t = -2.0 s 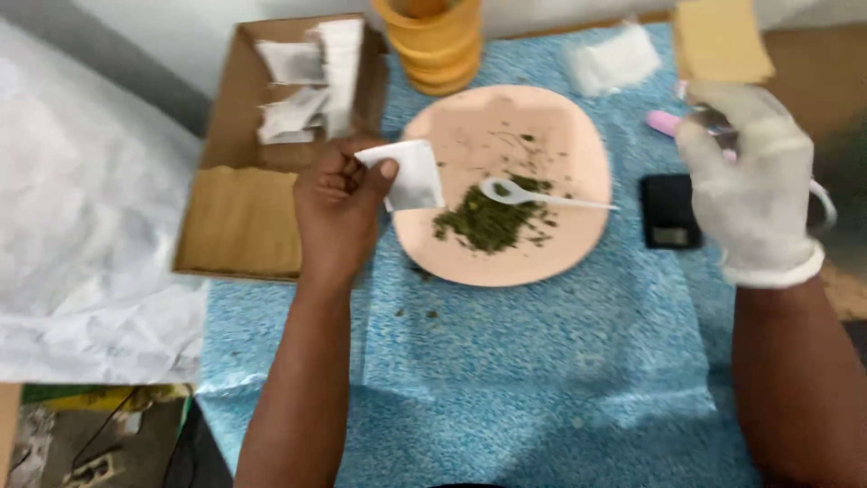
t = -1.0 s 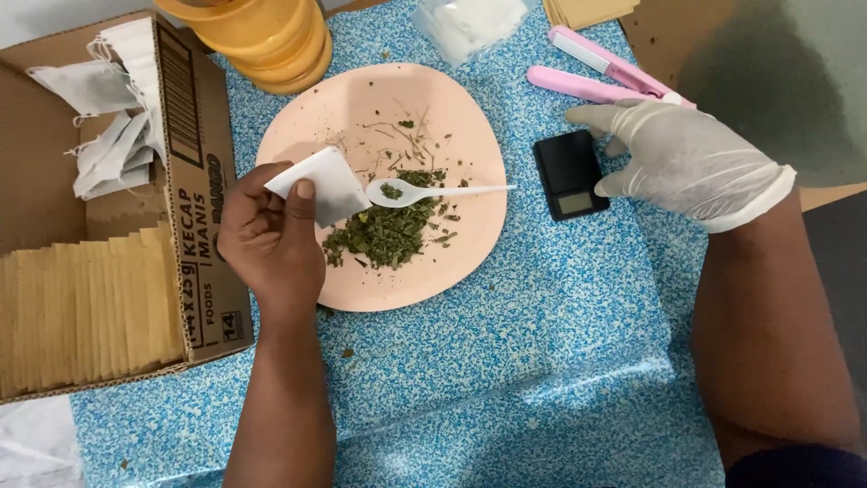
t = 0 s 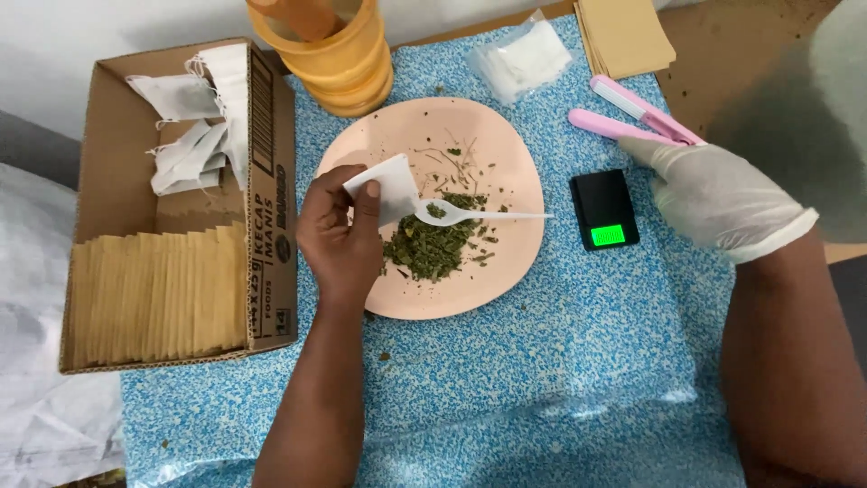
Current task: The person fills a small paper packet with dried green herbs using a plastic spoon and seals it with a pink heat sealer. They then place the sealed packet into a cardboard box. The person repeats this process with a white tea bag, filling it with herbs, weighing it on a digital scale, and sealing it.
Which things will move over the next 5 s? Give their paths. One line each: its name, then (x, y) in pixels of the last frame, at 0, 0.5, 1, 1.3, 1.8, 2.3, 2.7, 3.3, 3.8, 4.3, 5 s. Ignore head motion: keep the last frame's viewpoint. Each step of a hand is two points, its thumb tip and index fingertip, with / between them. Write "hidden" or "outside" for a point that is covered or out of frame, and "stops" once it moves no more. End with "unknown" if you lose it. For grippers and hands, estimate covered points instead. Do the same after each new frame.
white tea bag filled with herbs: (387, 190) (389, 188) (396, 189) (400, 189) (392, 213) (379, 219) (375, 212) (377, 208) (376, 205) (371, 213) (429, 207)
left hand: (369, 186)/(361, 172) (370, 189)/(361, 170) (376, 187)/(368, 170) (379, 186)/(373, 168) (370, 211)/(363, 190) (359, 217)/(351, 197) (353, 210)/(346, 192) (357, 205)/(352, 187) (357, 203)/(355, 185) (353, 212)/(349, 195) (408, 201)/(405, 184)
right hand: (664, 171)/(574, 121) (675, 217)/(631, 172) (663, 217)/(631, 174) (664, 217)/(631, 174) (659, 214)/(631, 175) (660, 213)/(633, 180) (492, 108)/(469, 89) (391, 96)/(389, 66) (389, 92)/(393, 64) (389, 90)/(392, 60) (539, 177)/(530, 142)

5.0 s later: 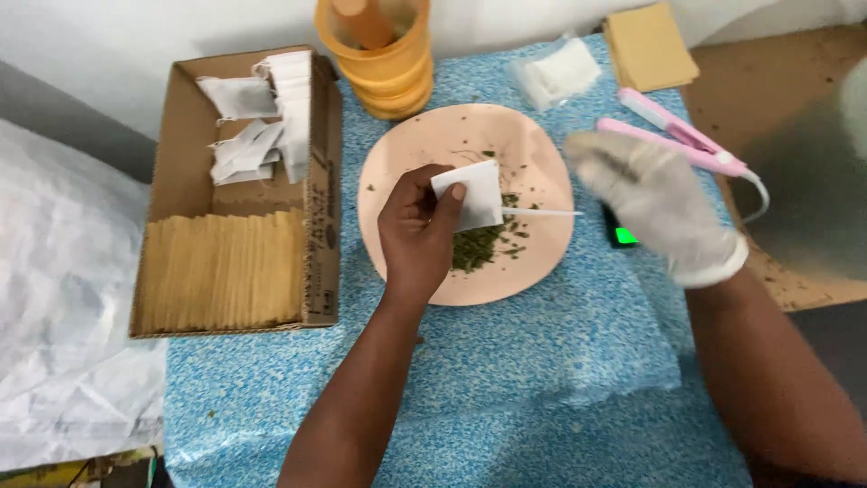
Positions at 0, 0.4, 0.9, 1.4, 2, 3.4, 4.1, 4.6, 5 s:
white tea bag filled with herbs: (473, 195) (533, 208) (530, 210) (542, 197) (583, 173) (633, 188) stops
left hand: (455, 188)/(451, 174) (512, 198)/(511, 181) (512, 202)/(507, 185) (543, 221)/(524, 184) (531, 212)/(515, 176) (524, 214)/(516, 184) stops
right hand: (575, 171)/(566, 141) (564, 212)/(561, 180) (541, 230)/(552, 181) (551, 222)/(567, 168) (579, 206)/(609, 139) (654, 205)/(660, 161) (709, 156)/(705, 139) stops

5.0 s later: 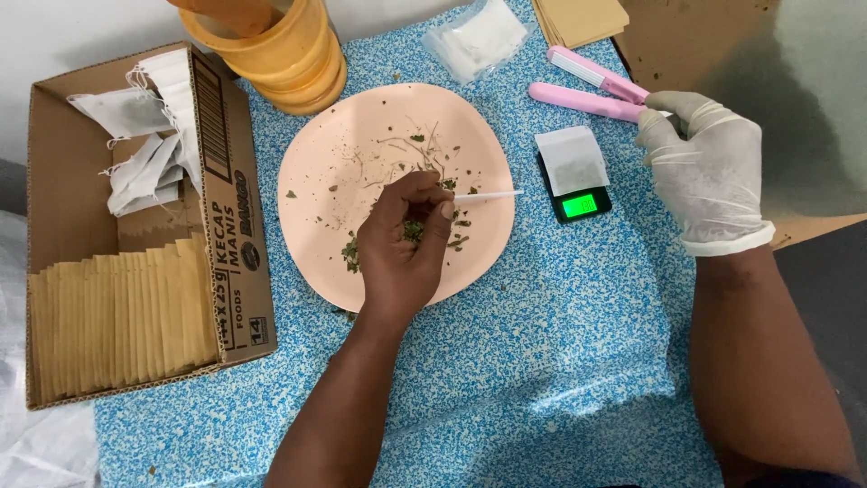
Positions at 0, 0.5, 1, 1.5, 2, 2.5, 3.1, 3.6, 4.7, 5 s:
white tea bag filled with herbs: (572, 160) (572, 160) (572, 160) (572, 160) (572, 161) (579, 153) (495, 183) (472, 205) (452, 195) (450, 195)
left hand: (444, 209)/(434, 179) (445, 209)/(437, 179) (446, 210)/(435, 180) (445, 210)/(435, 179) (445, 211)/(436, 182) (443, 210)/(434, 180) (485, 231)/(489, 191) (445, 204)/(445, 196) (423, 195)/(424, 191) (423, 195)/(424, 191)
right hand: (641, 112)/(636, 98) (642, 111)/(636, 98) (641, 115)/(637, 97) (631, 119)/(634, 100) (591, 146)/(599, 111) (603, 144)/(602, 100) (479, 222)/(490, 186) (596, 146)/(589, 110) (609, 197)/(592, 143) (612, 182)/(595, 143)

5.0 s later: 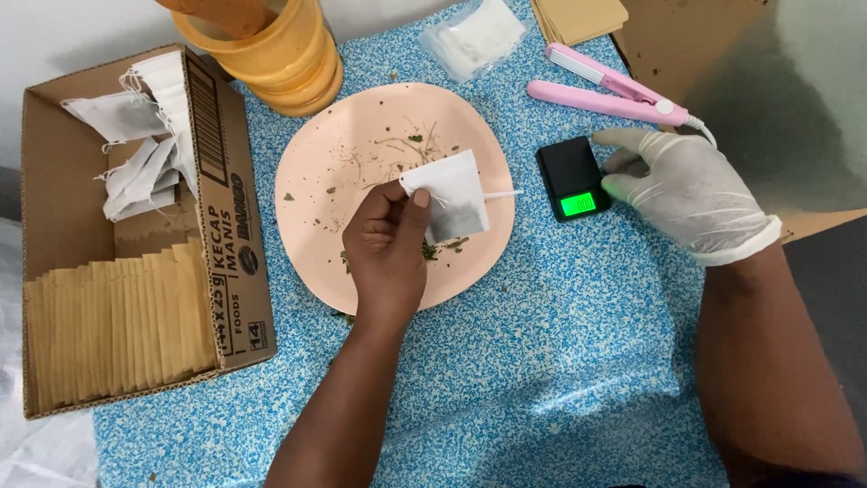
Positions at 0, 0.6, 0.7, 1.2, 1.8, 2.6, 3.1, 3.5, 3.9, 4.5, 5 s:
white tea bag filled with herbs: (448, 197) (448, 196) (448, 198) (447, 197) (448, 196) (447, 197) (464, 204) (483, 214) (538, 173) (573, 157) (573, 160)
left hand: (421, 196)/(422, 193) (420, 196)/(422, 190) (419, 197)/(421, 191) (419, 197)/(419, 188) (419, 196)/(420, 193) (421, 197)/(422, 194) (437, 205)/(436, 199) (457, 212)/(461, 201) (453, 211)/(453, 191) (442, 208)/(441, 186) (443, 208)/(442, 188)
right hand: (612, 181)/(594, 142) (600, 181)/(576, 168) (611, 178)/(575, 170) (616, 182)/(575, 165) (609, 177)/(577, 157) (606, 193)/(584, 140) (603, 158)/(596, 118) (503, 224)/(501, 162) (555, 185)/(562, 104) (587, 161)/(592, 96) (601, 145)/(601, 96)

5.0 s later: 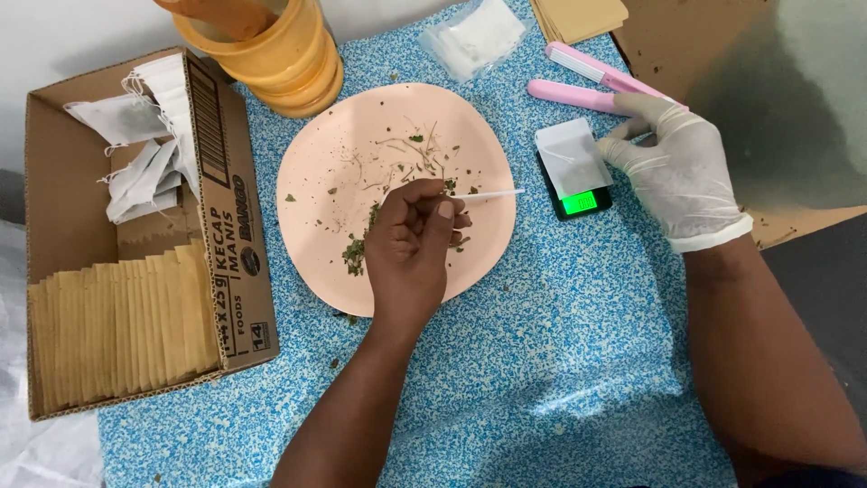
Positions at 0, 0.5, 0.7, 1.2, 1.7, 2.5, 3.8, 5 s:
white tea bag filled with herbs: (573, 157) (573, 157) (573, 157) (573, 157) (573, 157) (573, 157) (561, 139) (460, 192)
right hand: (601, 142)/(601, 93) (615, 127)/(620, 87) (615, 128)/(620, 86) (615, 128)/(621, 86) (614, 129)/(622, 88) (610, 132)/(619, 90) (590, 145)/(586, 94) (587, 156)/(571, 126)

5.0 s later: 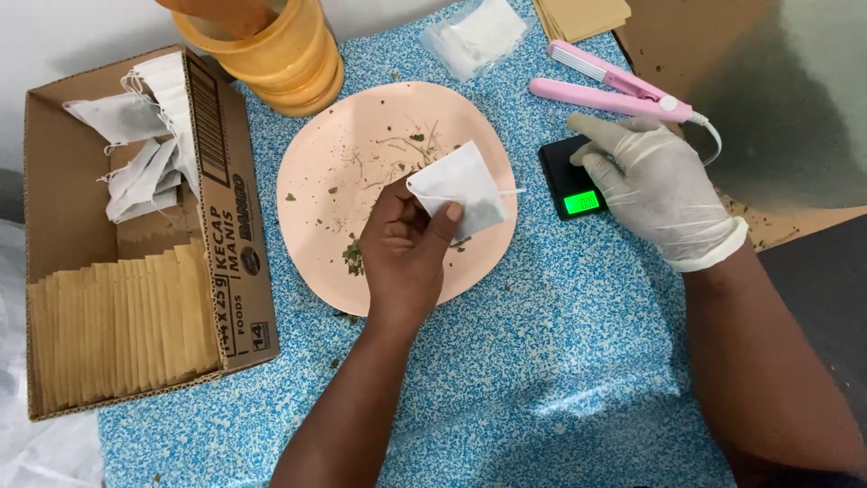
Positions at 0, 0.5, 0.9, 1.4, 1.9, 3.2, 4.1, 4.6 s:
white tea bag filled with herbs: (461, 191) (460, 192) (459, 192) (459, 191) (460, 191) (473, 199) (569, 137) (574, 150)
left hand: (456, 210)/(432, 179) (455, 212)/(433, 179) (454, 210)/(433, 181) (453, 210)/(433, 180) (454, 209)/(433, 180) (466, 216)/(449, 187) (460, 213)/(442, 176) (460, 213)/(445, 179)
right hand: (588, 156)/(572, 125) (582, 162)/(570, 124) (582, 162)/(570, 124) (581, 163)/(570, 126) (618, 190)/(594, 113) (554, 187)/(538, 137) (595, 156)/(598, 89) (596, 163)/(596, 100)

